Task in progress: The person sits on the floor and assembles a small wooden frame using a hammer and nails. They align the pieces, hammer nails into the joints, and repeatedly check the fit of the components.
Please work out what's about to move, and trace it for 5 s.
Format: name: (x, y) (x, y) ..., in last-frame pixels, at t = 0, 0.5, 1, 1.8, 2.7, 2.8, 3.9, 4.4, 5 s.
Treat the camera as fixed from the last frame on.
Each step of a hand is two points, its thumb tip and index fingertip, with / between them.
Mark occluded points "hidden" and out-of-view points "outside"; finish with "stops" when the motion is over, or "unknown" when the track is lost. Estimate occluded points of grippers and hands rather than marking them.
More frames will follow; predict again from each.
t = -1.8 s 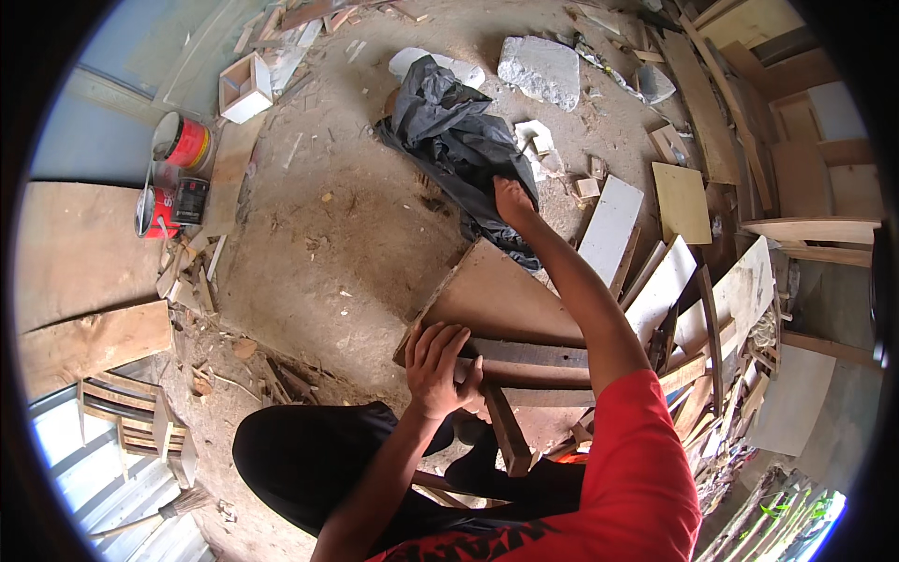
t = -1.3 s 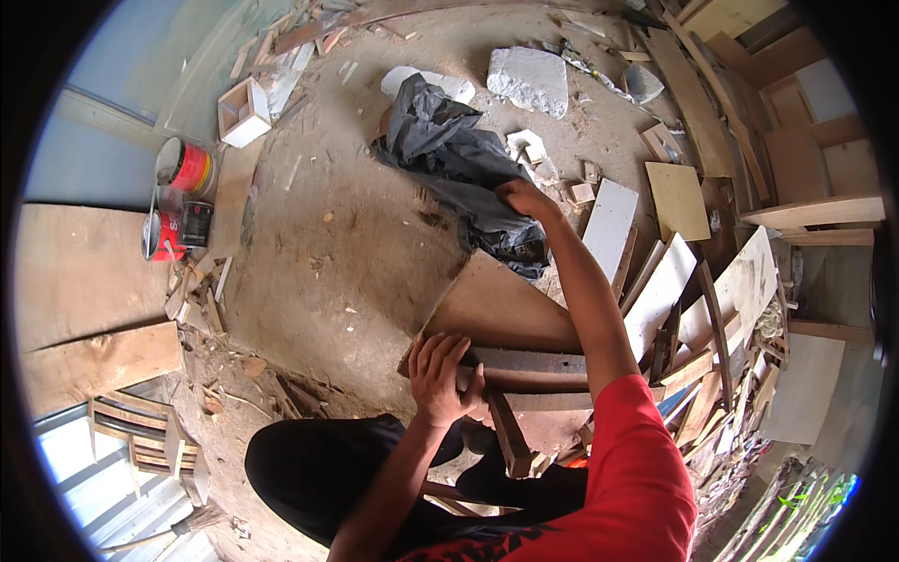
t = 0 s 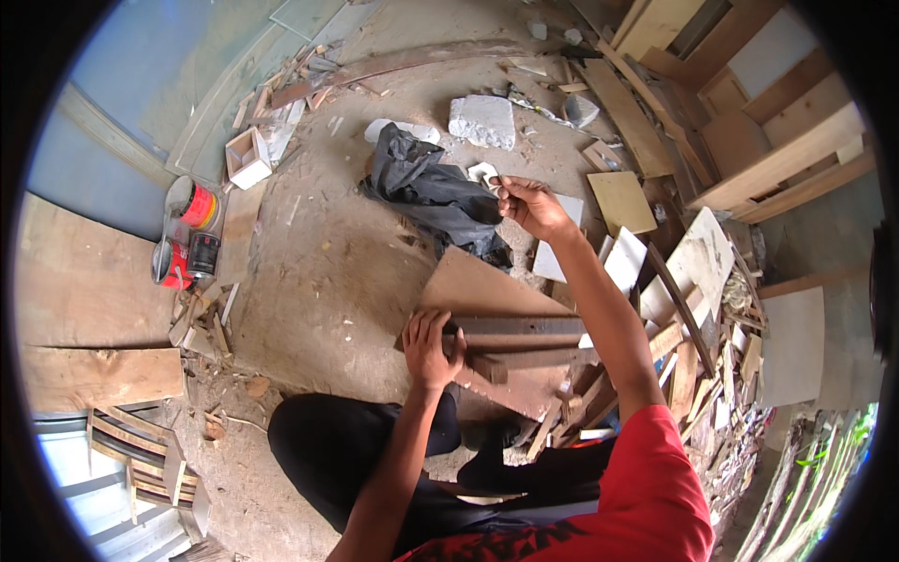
claw hammer with wooden handle: hidden hidden hidden (559, 419) (556, 416) (567, 421) (476, 425) (477, 410) (444, 358)
dark wooden slat: (520, 326) (512, 324) (514, 344) stops
small metal nail: (493, 183) (579, 342) (497, 429) (446, 395) (412, 297) (418, 293) (424, 302) stops
left hand: (459, 334)/(447, 313) (408, 319)/(399, 304) (494, 440)/(497, 426) (448, 397)/(450, 391) (416, 302)/(412, 295) (420, 298)/(416, 291) (424, 305)/(416, 296) stops
right hand: (508, 181)/(495, 183) (590, 349)/(576, 335) (501, 428)/(501, 421) (559, 399)/(567, 400) (559, 404)/(555, 406) (567, 428)/(558, 431) (467, 471)/(475, 438) (468, 461)/(479, 423) (449, 401)/(463, 367)

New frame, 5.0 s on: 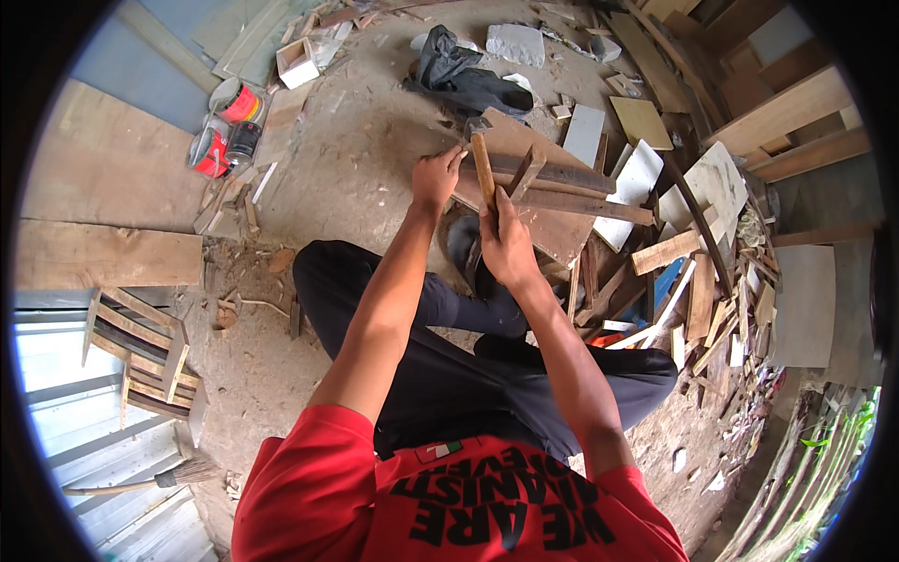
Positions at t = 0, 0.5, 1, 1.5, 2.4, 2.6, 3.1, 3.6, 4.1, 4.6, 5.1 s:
claw hammer with wooden handle: (483, 169) (478, 150) (478, 154) (477, 152) (477, 154) (476, 154) (476, 157) (483, 149) (480, 162) (481, 154) (483, 148)
right hand: (485, 210)/(500, 185) (480, 200)/(493, 174) (483, 199)/(497, 174) (482, 199)/(495, 173) (487, 200)/(497, 173) (484, 198)/(496, 172) (483, 199)/(493, 175) (487, 189)/(498, 172) (484, 203)/(493, 189) (482, 204)/(496, 184) (483, 194)/(492, 179)

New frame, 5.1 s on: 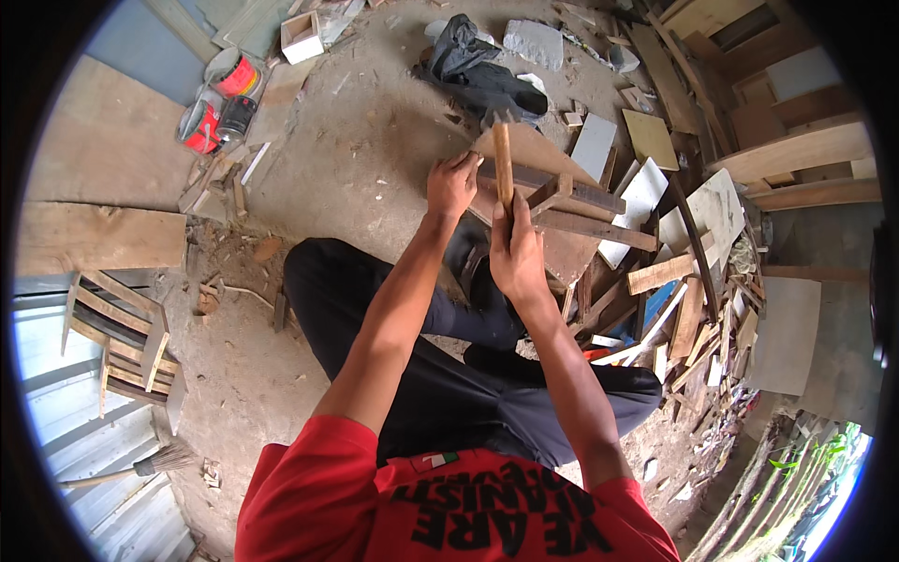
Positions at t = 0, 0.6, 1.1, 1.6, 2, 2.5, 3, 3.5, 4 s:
claw hammer with wooden handle: (503, 160) (501, 167) (496, 171) (506, 169) (496, 171) (502, 173) (507, 172) (504, 176) (490, 173)

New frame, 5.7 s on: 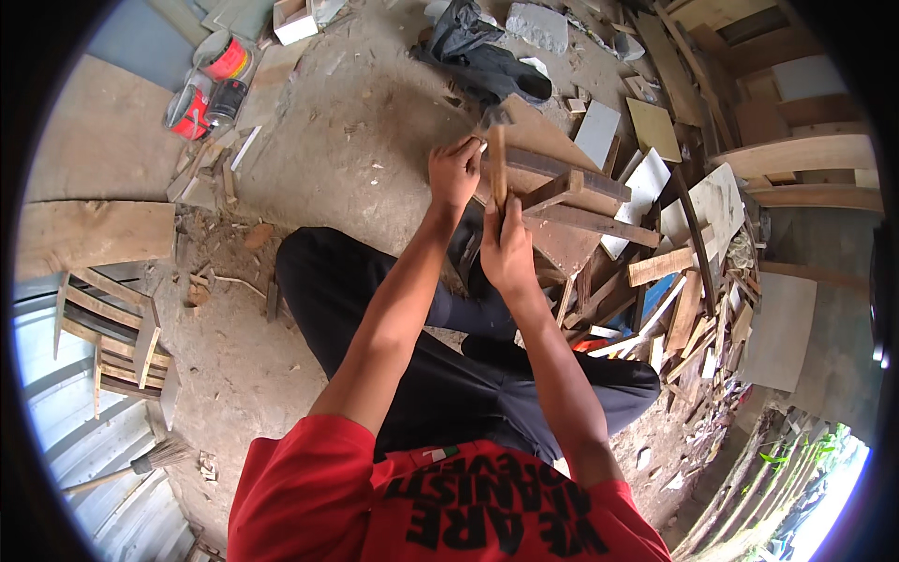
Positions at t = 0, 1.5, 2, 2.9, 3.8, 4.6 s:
claw hammer with wooden handle: (497, 160) (557, 275) (579, 276) (654, 205) (667, 219) (678, 225)
dark wooden slat: (556, 169) (569, 120) (591, 98) (642, 178) (647, 189) (638, 183)
small metal nail: (483, 145) (540, 69) (610, 53) (587, 133) hidden hidden
left hand: (478, 147)/(479, 141) (548, 68)/(537, 73) (618, 53)/(599, 50) (583, 141)/(583, 138) (573, 176)/(569, 139) (571, 179)/(571, 155)
right hand: (494, 204)/(502, 197) (530, 303)/(536, 292) (548, 296)/(551, 294) (671, 172)/(659, 181) (679, 185)/(666, 190) (700, 221)/(686, 220)

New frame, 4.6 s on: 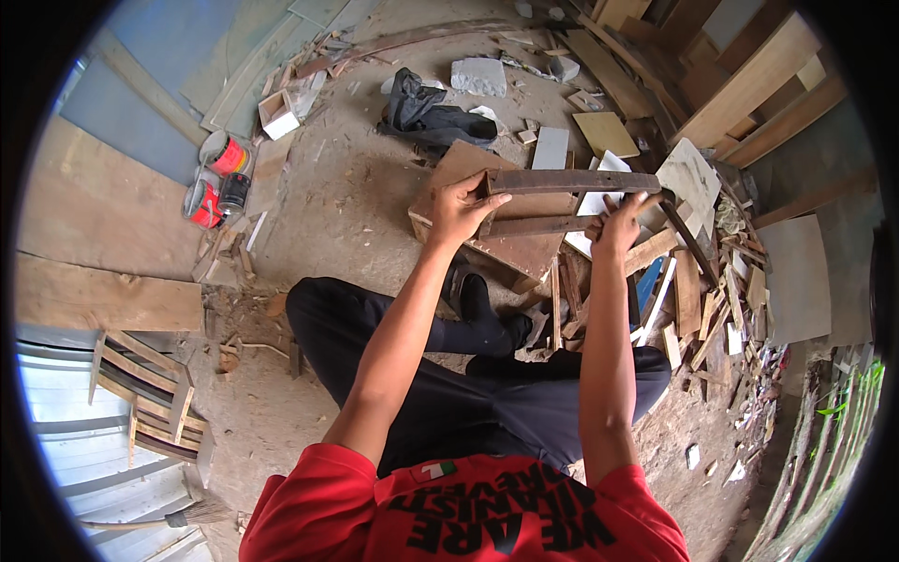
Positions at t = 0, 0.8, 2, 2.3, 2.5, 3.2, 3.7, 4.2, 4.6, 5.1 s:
claw hammer with wooden handle: (632, 208) (554, 198) (601, 137) (605, 139) (576, 157) (630, 140) (587, 174) (580, 201) (591, 193) (637, 146)
dark wooden slat: (573, 181) (577, 188) (576, 185) (575, 187) (574, 188) (578, 188) (581, 193) (585, 193) (584, 198) (576, 196)
wooden slat with short upright post: (538, 225) (544, 228) (551, 228) (552, 229) (552, 228) (555, 232) stops
left hand: (506, 195)/(503, 176) (511, 204)/(505, 183) (510, 206)/(505, 181) (515, 204)/(510, 185) (514, 205)/(508, 183) (520, 208)/(513, 185) (520, 206)/(511, 185) (522, 210)/(518, 185) (524, 214)/(519, 188) (523, 208)/(511, 181)
right hand: (646, 194)/(641, 202) (576, 253)/(573, 250) (600, 214)/(603, 224) (598, 222)/(593, 225) (597, 218)/(601, 234) (617, 214)/(607, 232) (603, 229)/(611, 245) (595, 245)/(600, 261) (607, 241)/(611, 265) (605, 190)/(612, 200)

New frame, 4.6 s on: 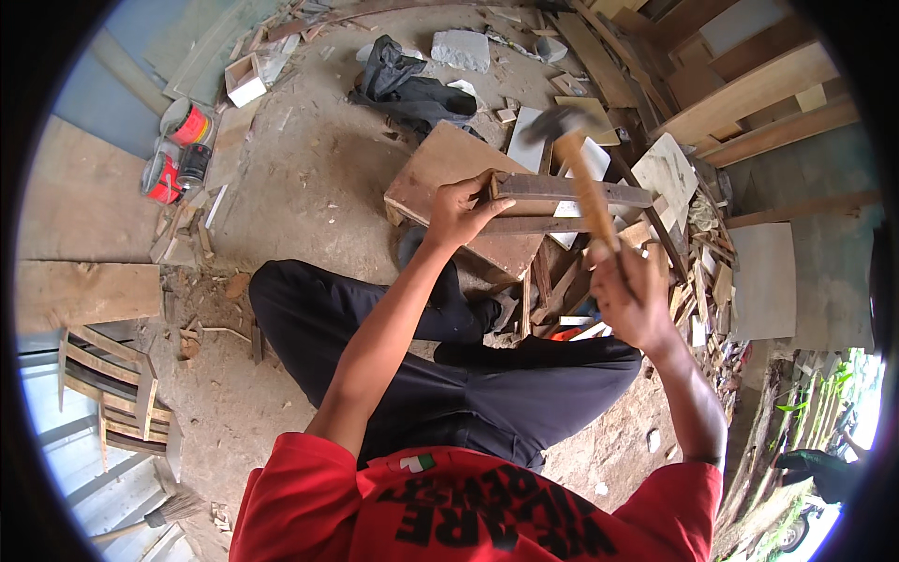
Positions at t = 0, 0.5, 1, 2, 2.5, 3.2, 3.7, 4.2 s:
claw hammer with wooden handle: (587, 192) (638, 147) (520, 153) (520, 154) (521, 151) (523, 156) (510, 156) (507, 157)
dark wooden slat: (570, 190) (564, 189) (555, 196) (533, 252) (562, 205) (555, 196) stops
wooden slat with short upright post: (537, 225) (536, 225) (515, 229) (506, 233) (527, 225) stops
left hand: (506, 201)/(501, 173) (505, 195)/(494, 165) (511, 193)/(503, 165) (519, 196)/(509, 176) (523, 197)/(521, 170) (526, 206)/(526, 179) stops
right hand: (601, 246)/(600, 268) (599, 189)/(603, 197) (530, 185)/(537, 170) (525, 203)/(527, 184) (540, 201)/(549, 167) (543, 200)/(546, 161) (542, 198)/(536, 156) (543, 198)/(534, 156)

